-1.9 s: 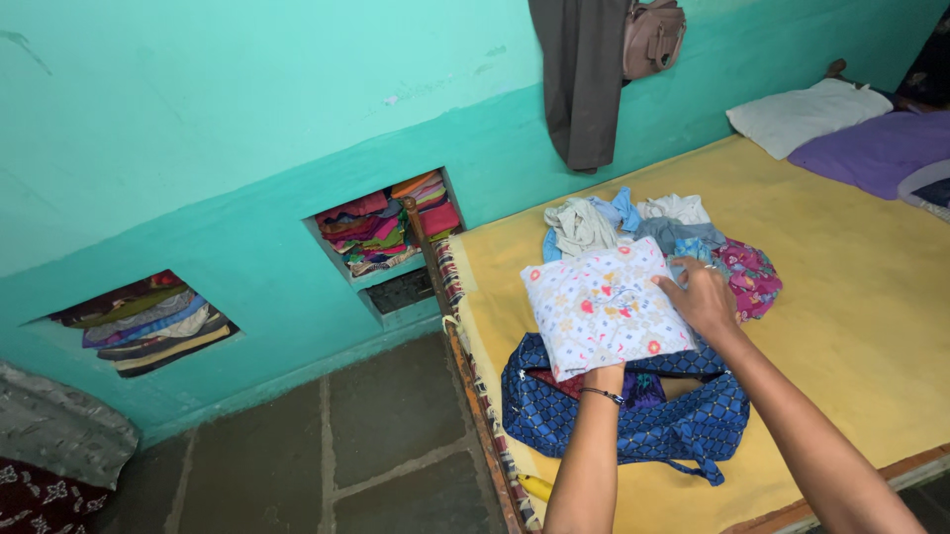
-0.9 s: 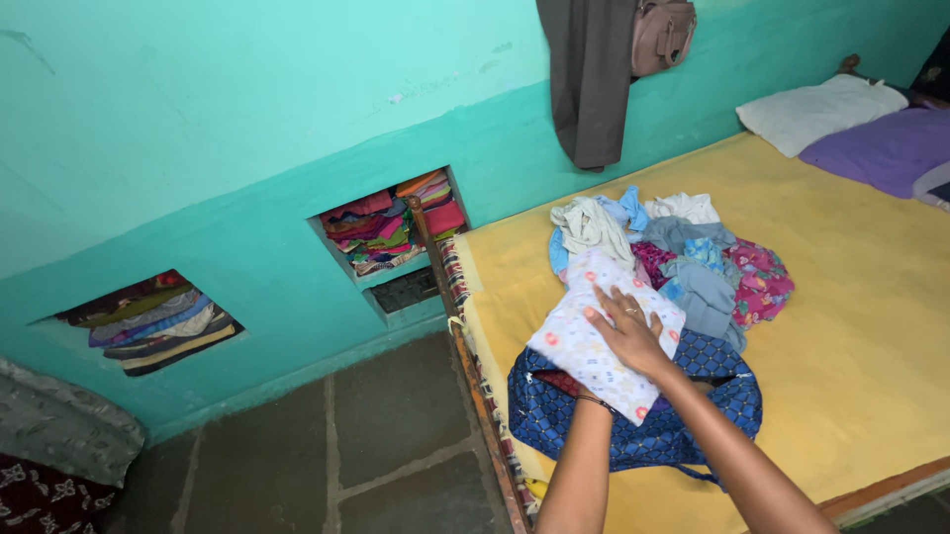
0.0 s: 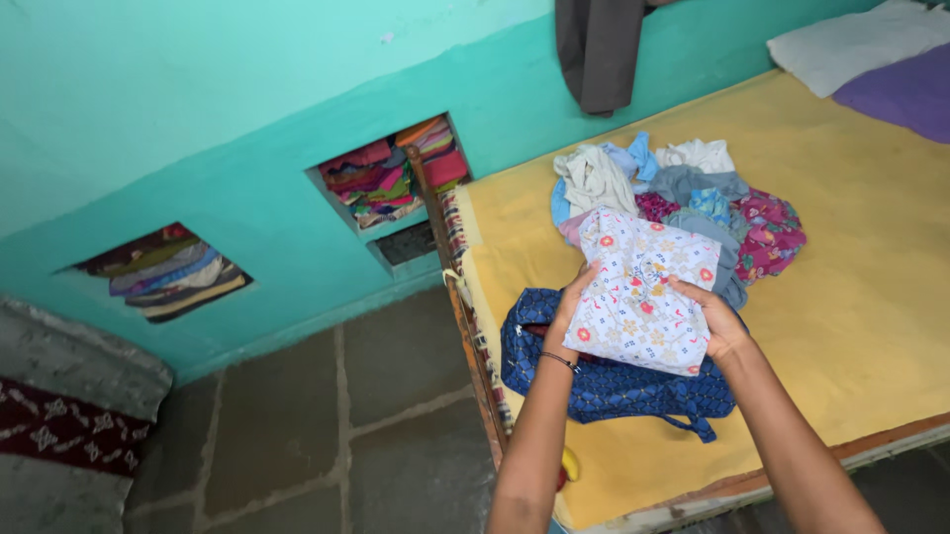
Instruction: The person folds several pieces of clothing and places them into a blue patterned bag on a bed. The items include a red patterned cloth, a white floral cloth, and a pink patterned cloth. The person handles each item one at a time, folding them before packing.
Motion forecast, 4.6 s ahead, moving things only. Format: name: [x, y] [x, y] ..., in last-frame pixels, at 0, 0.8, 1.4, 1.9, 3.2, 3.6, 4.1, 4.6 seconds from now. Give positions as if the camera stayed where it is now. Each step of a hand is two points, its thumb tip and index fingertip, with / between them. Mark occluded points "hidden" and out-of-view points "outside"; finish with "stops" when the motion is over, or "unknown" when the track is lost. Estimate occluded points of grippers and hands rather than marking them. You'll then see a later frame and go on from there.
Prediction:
white floral cloth: [643, 292] [636, 370] [621, 378] [624, 359] [628, 345] [628, 345] [634, 346] [624, 355]
blue patterned bag: [620, 365] [620, 365] [620, 365] [620, 365] [632, 353] [633, 355] [636, 351] [639, 349]
left hand: [590, 264]/[612, 252] [619, 351]/[628, 354] [607, 342]/[612, 347] [609, 352]/[581, 337] [614, 394]/[599, 392] [615, 382]/[607, 380] [571, 302]/[578, 303] [569, 306]/[575, 309]
right hand: [672, 286]/[657, 278] [648, 344]/[637, 349] [630, 356]/[620, 362] [638, 343]/[651, 323] [650, 378]/[664, 349] [652, 387]/[665, 340] [616, 385]/[602, 337] [611, 376]/[611, 329]

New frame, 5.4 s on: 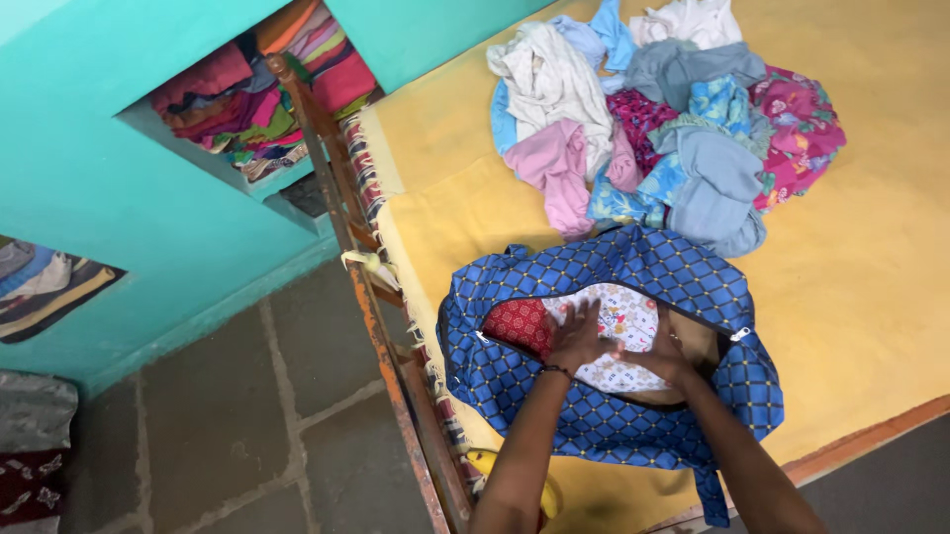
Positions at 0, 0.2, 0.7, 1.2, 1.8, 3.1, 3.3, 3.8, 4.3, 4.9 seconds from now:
white floral cloth: [612, 335] [598, 333] [606, 340] [598, 336] [592, 340] [563, 333] [573, 348] [593, 346] stops
left hand: [618, 349]/[593, 298] [628, 276]/[619, 271] [610, 366]/[607, 329] [621, 385]/[610, 343] [558, 345]/[533, 312] [638, 367]/[634, 350] [647, 381]/[645, 357] [715, 361]/[719, 348] [736, 355]/[737, 339] [639, 318]/[628, 291]
right hand: [611, 357]/[657, 301] [595, 359]/[626, 309] [624, 298]/[626, 305] [612, 305]/[636, 300] [598, 337]/[614, 309] [726, 332]/[733, 319] [701, 330]/[701, 310] [684, 339]/[691, 302] [696, 334]/[707, 298] [659, 346]/[674, 330]

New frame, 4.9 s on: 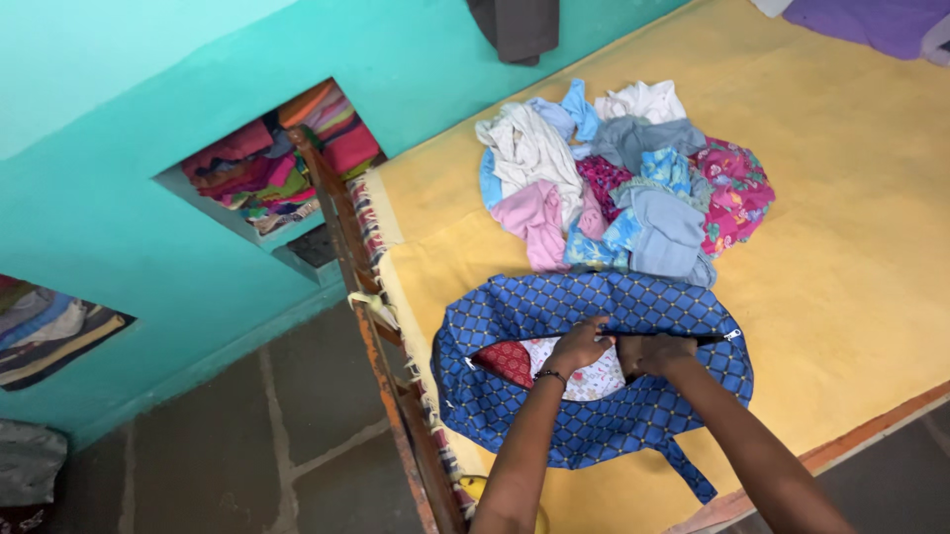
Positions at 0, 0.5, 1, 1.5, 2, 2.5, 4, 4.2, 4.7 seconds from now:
magenta and navy patterned garment: [603, 182] [603, 182] [603, 182] [603, 182] [603, 182] [612, 189] [539, 257] [513, 258] [529, 279]
bunch of grey-blue and turquoise clothes: [667, 217] [667, 217] [667, 217] [659, 216] [717, 239] [750, 287] stops
left hand: [614, 340]/[605, 317] [562, 329]/[552, 304] [564, 318]/[553, 289] [574, 292]/[563, 266] [577, 307]/[572, 289] [577, 307]/[573, 289] [500, 214]/[535, 215] [467, 199]/[497, 194] [531, 336]/[549, 312]
right hand: [635, 367]/[647, 353] [636, 346]/[641, 349] [642, 312]/[649, 308] [631, 247]/[612, 221] [685, 252]/[692, 242] [609, 229]/[628, 213] [545, 323]/[545, 315] [544, 309]/[548, 303] [596, 220]/[559, 207]

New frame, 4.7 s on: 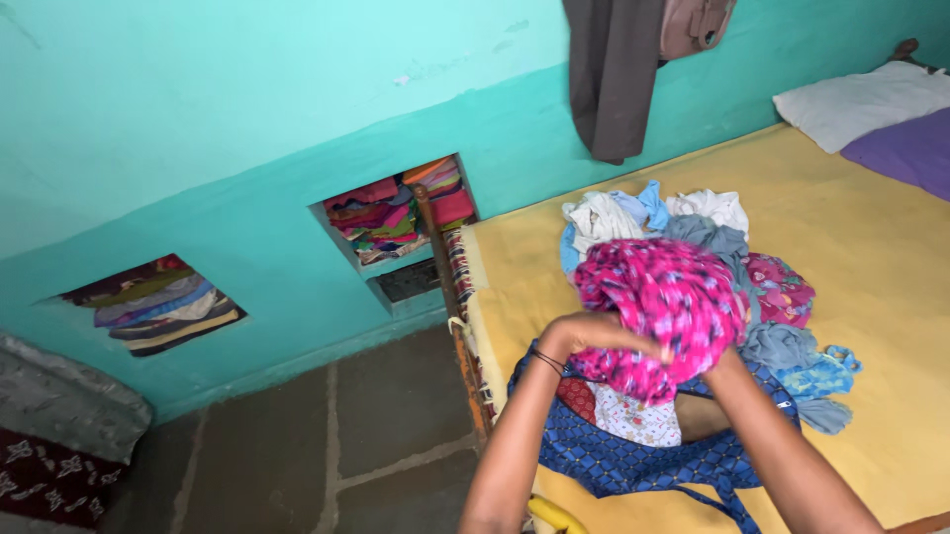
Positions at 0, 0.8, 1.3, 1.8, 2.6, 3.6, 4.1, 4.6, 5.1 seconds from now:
magenta and navy patterned garment: [653, 311] [623, 373] [658, 365] [637, 460] [636, 490] [635, 428] [600, 406] [570, 389] [608, 397]
left hand: [652, 350]/[658, 342] [587, 272]/[609, 267] [644, 336]/[644, 309] [636, 275]/[653, 266] [585, 377]/[587, 364] [623, 411]/[607, 357] [562, 295]/[578, 283] [562, 284]/[506, 239] [601, 271]/[559, 237]
right hand: [697, 282]/[665, 269] [656, 391]/[633, 365] [732, 286]/[713, 273] [650, 359]/[634, 326] [656, 409]/[654, 404] [701, 284]/[678, 286] [634, 342]/[653, 281] [699, 297]/[692, 302] [682, 289]/[659, 271]

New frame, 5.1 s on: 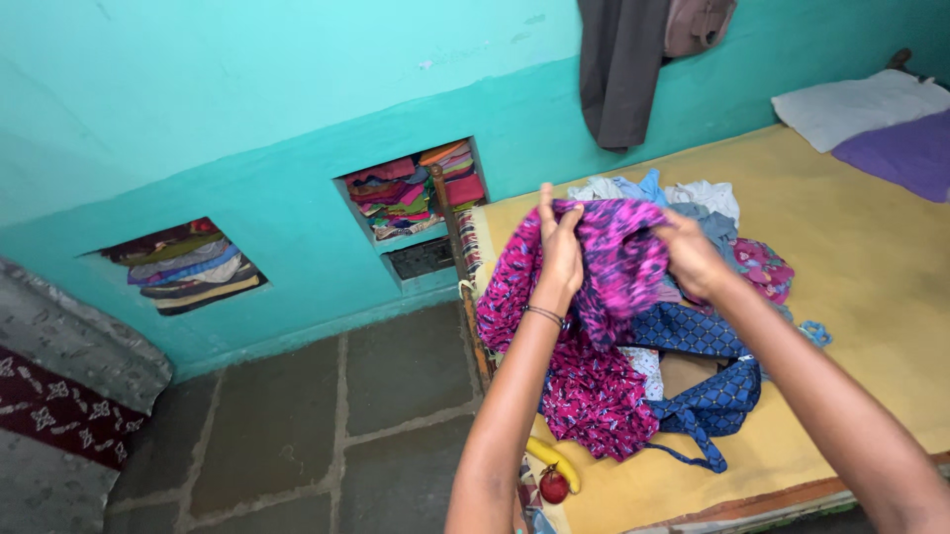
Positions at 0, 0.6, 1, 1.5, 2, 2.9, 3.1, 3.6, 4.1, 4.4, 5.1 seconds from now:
magenta and navy patterned garment: [582, 311] [649, 299] [657, 276] [654, 279] [674, 273] [625, 311] [655, 286] [624, 306] [643, 300] [659, 308] [652, 291]
left hand: [583, 211]/[550, 185] [635, 259]/[628, 235] [607, 278]/[593, 266] [612, 273]/[598, 246] [597, 256]/[586, 249] [612, 251]/[598, 231] [570, 263]/[567, 259] [588, 175]/[602, 174] [614, 266]/[611, 244] [637, 279]/[641, 250] [568, 228]/[567, 228]
right hand: [650, 228]/[632, 215] [682, 174]/[669, 182] [740, 133]/[724, 141] [750, 129]/[734, 132] [839, 111]/[822, 110] [686, 197]/[675, 204] [774, 140]/[761, 154] [658, 289]/[645, 275] [709, 195]/[695, 203] [712, 208]/[690, 204] [750, 183]/[756, 172]

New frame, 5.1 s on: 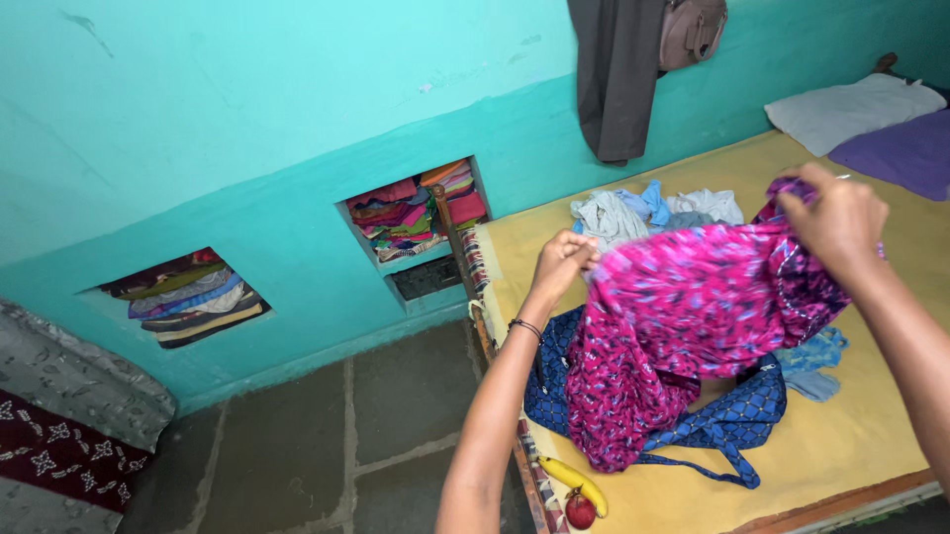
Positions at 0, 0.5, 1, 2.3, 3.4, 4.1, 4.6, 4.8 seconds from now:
magenta and navy patterned garment: [690, 309] [721, 324] [697, 327] [694, 334] [701, 338] [702, 340] [743, 343] [721, 335]
left hand: [592, 245]/[592, 245] [663, 332]/[668, 307] [632, 246]/[622, 263] [658, 259]/[661, 255] [688, 262]/[686, 253] [668, 253]/[668, 247] [576, 227]/[582, 223] [652, 288]/[654, 287]
right hand: [783, 194]/[787, 182] [794, 146]/[793, 150] [757, 212]/[751, 200] [734, 232]/[728, 242] [732, 239]/[719, 241] [732, 260]/[720, 255] [810, 260]/[798, 245] [786, 228]/[780, 208]

